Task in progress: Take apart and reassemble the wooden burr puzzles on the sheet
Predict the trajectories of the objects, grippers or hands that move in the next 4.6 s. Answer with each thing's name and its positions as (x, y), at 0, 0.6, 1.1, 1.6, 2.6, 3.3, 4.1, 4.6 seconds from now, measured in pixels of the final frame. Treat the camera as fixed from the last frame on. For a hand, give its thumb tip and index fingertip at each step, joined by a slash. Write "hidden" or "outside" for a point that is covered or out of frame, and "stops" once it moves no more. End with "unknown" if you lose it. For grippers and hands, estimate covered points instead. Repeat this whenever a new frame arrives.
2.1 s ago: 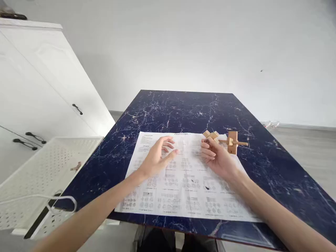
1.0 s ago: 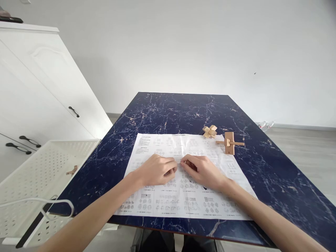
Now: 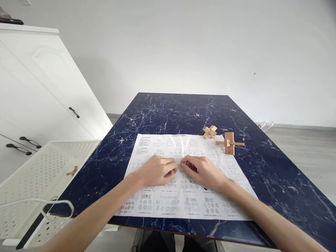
slotted wooden plank with black mark: (229, 143) (229, 143) (229, 143) (229, 143) hidden (229, 137) (225, 143) (226, 157)
slotted wooden plank: (238, 144) (238, 144) (238, 144) (238, 144) (238, 144) hidden hidden (230, 155)
slotted wooden plank with side notch: (228, 143) (228, 143) (228, 143) (228, 143) hidden hidden (225, 151) (218, 160)
right hand: (183, 164)/(182, 169) (183, 164)/(182, 169) (182, 164)/(182, 168) (183, 164)/(182, 169) (209, 141)/(212, 137) (221, 134)/(231, 125) (237, 130)/(235, 128) (233, 128)/(234, 133)

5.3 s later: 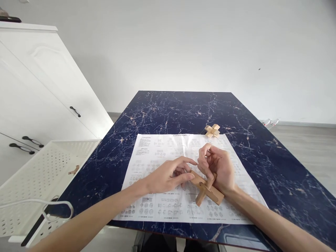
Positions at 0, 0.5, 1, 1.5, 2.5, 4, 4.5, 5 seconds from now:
slotted wooden plank with black mark: (207, 190) (185, 150) (184, 167) (182, 166) (176, 154) (182, 174) (172, 158) (171, 160)
slotted wooden plank: (209, 183) (187, 142) (188, 158) (188, 154) (191, 149) hidden (189, 143) (186, 145)
slotted wooden plank with side notch: (201, 197) (185, 158) (178, 156) (178, 154) (175, 145) hidden (185, 151) (183, 152)
left hand: (195, 177)/(199, 168) (175, 147)/(175, 143) (191, 185)/(186, 145) (189, 181)/(185, 150) (183, 163)/(174, 137) (183, 171)/(199, 160) (176, 155)/(177, 165) (172, 153)/(162, 168)
right hand: (207, 147)/(205, 159) (198, 148)/(196, 153) (192, 160)/(189, 160) (191, 155)/(189, 155) (191, 151)/(193, 150) (192, 155)/(191, 160) (196, 143)/(200, 151) (194, 150)/(193, 150)

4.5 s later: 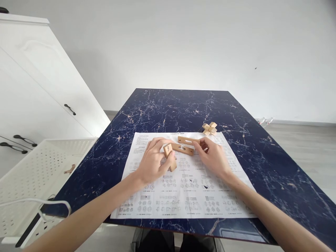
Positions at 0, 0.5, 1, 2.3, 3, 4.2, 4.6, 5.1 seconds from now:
slotted wooden plank with black mark: (170, 155) (168, 158) (169, 162) (127, 143) (135, 144) stops
slotted wooden plank: (186, 141) (184, 143) (179, 149) (150, 136) (143, 134) stops
slotted wooden plank with side notch: (183, 149) (181, 150) (174, 154) (149, 141) (139, 139) stops
notched wooden block marked G: (209, 128) (209, 128) (209, 128) (209, 128) (209, 128) (209, 128) (208, 129) (179, 147)
left hand: (173, 153)/(174, 163) (170, 151)/(160, 166) (172, 152)/(170, 150) (157, 140)/(154, 135) (175, 162)/(171, 166) (175, 155)/(170, 159) (174, 156)/(170, 159) (185, 165)/(179, 133)
right hand: (193, 141)/(197, 148) (191, 147)/(190, 148) (186, 154)/(184, 155) (186, 157)/(181, 159) (185, 156)/(181, 159) (210, 131)/(216, 128) (211, 130)/(212, 133) (188, 153)/(186, 148)

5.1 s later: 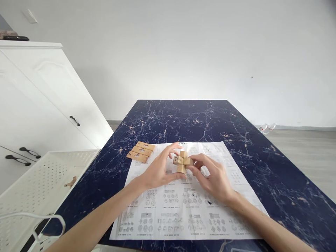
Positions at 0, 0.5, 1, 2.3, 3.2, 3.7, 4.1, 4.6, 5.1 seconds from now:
notched wooden block marked G: (182, 161) (180, 161) (182, 169) (191, 182) (189, 178) (190, 161) (183, 159) (180, 165) (192, 155)
notched pale wooden block: (181, 167) (180, 168) (181, 176) (184, 191) (183, 176) (170, 157) (170, 162) stops
notched pale wooden block: (188, 162) (188, 162) (190, 173) (197, 192) (194, 185) (188, 167) (187, 167) (184, 172) (177, 163)
left hand: (188, 179)/(181, 145) (185, 178)/(183, 150) (190, 192)/(189, 160) (191, 215)/(198, 176) (188, 203)/(191, 162) (179, 164)/(174, 150) (190, 176)/(183, 150) (189, 180)/(187, 153) (185, 171)/(180, 151)
right hand: (191, 166)/(188, 161) (188, 165)/(184, 169) (182, 178)/(188, 185) (201, 200)/(196, 207) (193, 192)/(190, 195) (193, 176)/(192, 180) (186, 171)/(185, 170) (186, 178)/(185, 180) (196, 162)/(192, 166)

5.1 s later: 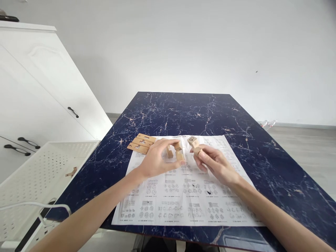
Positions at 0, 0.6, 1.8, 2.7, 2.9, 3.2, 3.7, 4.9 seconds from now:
notched wooden block marked G: (194, 144) (181, 150) (174, 150) (159, 149) stops
notched pale wooden block: (170, 152) (169, 152) (168, 154) (148, 151) stops
notched pale wooden block: (179, 152) (174, 149) (171, 149) (154, 150) stops
left hand: (185, 162)/(181, 142) (179, 156)/(176, 142) (181, 161)/(178, 143) (172, 158)/(180, 164) (177, 172)/(177, 183) stops
right hand: (197, 152)/(192, 157) (187, 161)/(184, 153) (188, 167)/(174, 159) (188, 163)/(181, 164) (188, 164)/(182, 167) stops

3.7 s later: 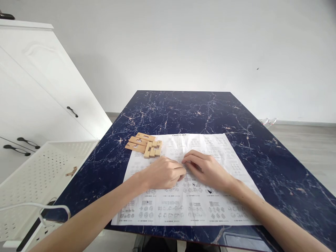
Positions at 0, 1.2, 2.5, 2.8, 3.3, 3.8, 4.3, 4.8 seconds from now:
left hand: (177, 171)/(176, 181) (178, 171)/(177, 181) (148, 128)/(145, 137) (147, 128)/(143, 137) (145, 127)/(141, 139) (144, 127)/(140, 139) (141, 127)/(139, 139) (140, 127)/(139, 141)

